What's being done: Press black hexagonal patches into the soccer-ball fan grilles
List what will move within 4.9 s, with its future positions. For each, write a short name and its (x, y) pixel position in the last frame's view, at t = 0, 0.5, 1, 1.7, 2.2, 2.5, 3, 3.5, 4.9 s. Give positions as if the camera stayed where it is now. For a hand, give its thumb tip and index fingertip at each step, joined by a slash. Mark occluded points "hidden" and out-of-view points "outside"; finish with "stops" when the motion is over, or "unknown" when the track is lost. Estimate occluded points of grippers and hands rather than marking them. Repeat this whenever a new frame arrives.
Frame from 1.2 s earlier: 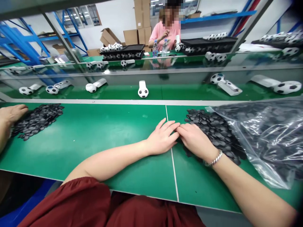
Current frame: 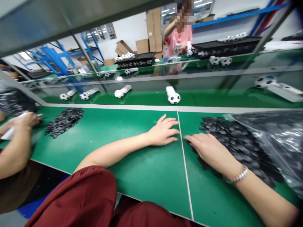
white soccer-ball handheld fan: (123, 91) (126, 89) (134, 89) (157, 129) (171, 141) (177, 140) (174, 137) (176, 139) (179, 142)
black hexagonal patch: hidden hidden hidden hidden (185, 139) (190, 134) (187, 133) (181, 141) (179, 144)
left hand: (175, 138)/(178, 132) (127, 100)/(128, 93) (134, 96)/(133, 90) (143, 144)/(160, 134) (161, 142)/(167, 134) (179, 150)/(174, 133) (178, 144)/(170, 127) (180, 144)/(176, 126) (176, 145)/(178, 129)
right hand: (194, 143)/(185, 141) (194, 146)/(184, 141) (194, 144)/(183, 141) (187, 142)/(183, 143) (187, 139)/(184, 138) (192, 134)/(189, 133) (191, 136)/(186, 133) (185, 143)/(181, 141) (186, 138)/(186, 133)

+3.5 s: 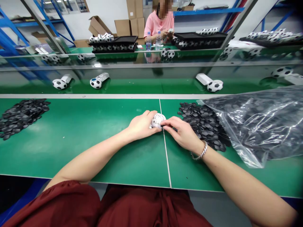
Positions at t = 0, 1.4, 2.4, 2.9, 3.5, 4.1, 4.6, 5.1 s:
black hexagonal patch: (162, 125) (160, 128) (150, 125) (150, 126) (150, 125) (150, 125) hidden hidden
black hexagonal patch: hidden hidden (171, 121) (160, 128) (159, 127) (158, 129) (157, 135) (157, 134)
left hand: (161, 129)/(157, 113) (158, 130)/(159, 115) (152, 130)/(159, 114) (162, 132)/(160, 114) (161, 130)/(160, 115) (161, 134)/(162, 117) (158, 140)/(165, 122) (160, 141)/(166, 122)
right hand: (165, 127)/(162, 126) (166, 123)/(166, 118) (173, 121)/(171, 122) (163, 128)/(163, 128) (160, 128)/(161, 119) (163, 129)/(164, 122) (176, 136)/(176, 136) (178, 137)/(179, 139)

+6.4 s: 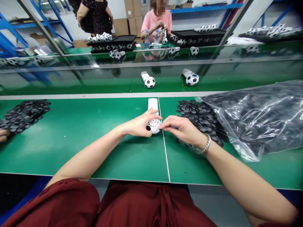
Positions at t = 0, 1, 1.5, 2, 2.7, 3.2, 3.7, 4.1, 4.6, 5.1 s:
white soccer-ball handheld fan: (153, 118) (156, 116) (156, 116) (160, 120) (161, 119) (161, 119) (156, 114) (154, 112) stops
black hexagonal patch: (160, 128) (158, 128) (153, 127) (147, 128) hidden hidden hidden hidden hidden hidden
black hexagonal patch: hidden hidden (169, 123) (161, 124) (156, 127) (156, 128) hidden hidden hidden hidden
left hand: (150, 134)/(162, 120) (163, 135)/(162, 119) (156, 133)/(157, 118) (149, 132)/(159, 119) (159, 133)/(160, 118) (157, 132)/(160, 118) (149, 108)/(152, 111) (142, 102)/(150, 110) (148, 106)/(150, 110) (154, 115)/(149, 106)
right hand: (164, 128)/(160, 129) (170, 128)/(172, 124) (170, 125)/(168, 125) (163, 125)/(161, 124) (157, 127)/(157, 128) (157, 127)/(159, 128) (165, 116)/(169, 108) (167, 118)/(169, 109) (167, 119)/(167, 111) (167, 118)/(167, 112)

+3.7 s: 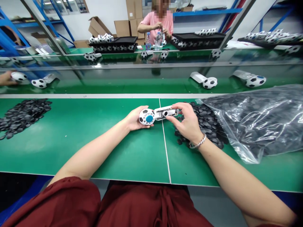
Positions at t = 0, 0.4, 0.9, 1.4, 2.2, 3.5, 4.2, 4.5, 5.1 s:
white soccer-ball handheld fan: (157, 115) (155, 113) (156, 113) (155, 113) (163, 120) (161, 120) stops
left hand: (150, 109)/(154, 112) (144, 103)/(151, 111) (149, 107)/(152, 111) (155, 116)/(150, 107) (164, 133)/(170, 115) (148, 105)/(141, 119) (145, 102)/(143, 118) (145, 102)/(142, 118) (150, 137)/(160, 117)
right hand: (166, 117)/(170, 110) (168, 119)/(170, 110) (168, 120)/(168, 113) (169, 119)/(169, 113) (168, 120)/(168, 114) (173, 124)/(179, 120) (174, 128)/(184, 122) (179, 132)/(188, 123) (179, 118)/(183, 115)

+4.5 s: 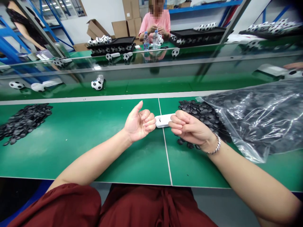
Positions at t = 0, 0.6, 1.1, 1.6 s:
white soccer-ball handheld fan: (160, 121) (159, 122) (159, 117) (153, 80)
left hand: (142, 102)/(140, 120) (150, 138)/(160, 117) (146, 128)/(156, 116) (156, 88)/(152, 77)
right hand: (178, 133)/(188, 123) (178, 119)/(182, 115) (173, 123)/(175, 120) (167, 130)/(166, 129)

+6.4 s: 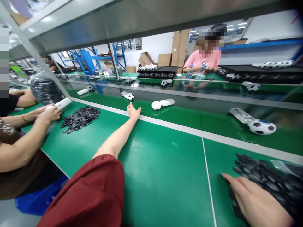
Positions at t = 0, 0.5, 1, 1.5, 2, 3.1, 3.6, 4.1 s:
white soccer-ball handheld fan: (162, 104) (177, 101) (251, 139) (213, 206) (211, 197) (205, 188) stops
black hexagonal patch: hidden hidden (223, 176) (224, 177) (222, 187) (206, 190) (206, 189) (187, 175)
left hand: (140, 108)/(131, 102) (167, 112)/(166, 101) (172, 128)/(176, 118) (161, 164)/(184, 166) (198, 188)/(197, 166) (210, 201)/(205, 166) (208, 195)/(205, 168) (182, 164)/(200, 162)
right hand: (232, 186)/(220, 173) (238, 190)/(221, 176) (228, 180)/(221, 178) (223, 181)/(221, 177) (224, 190)/(222, 188) (208, 195)/(214, 175) (208, 193)/(208, 170) (229, 190)/(228, 189)

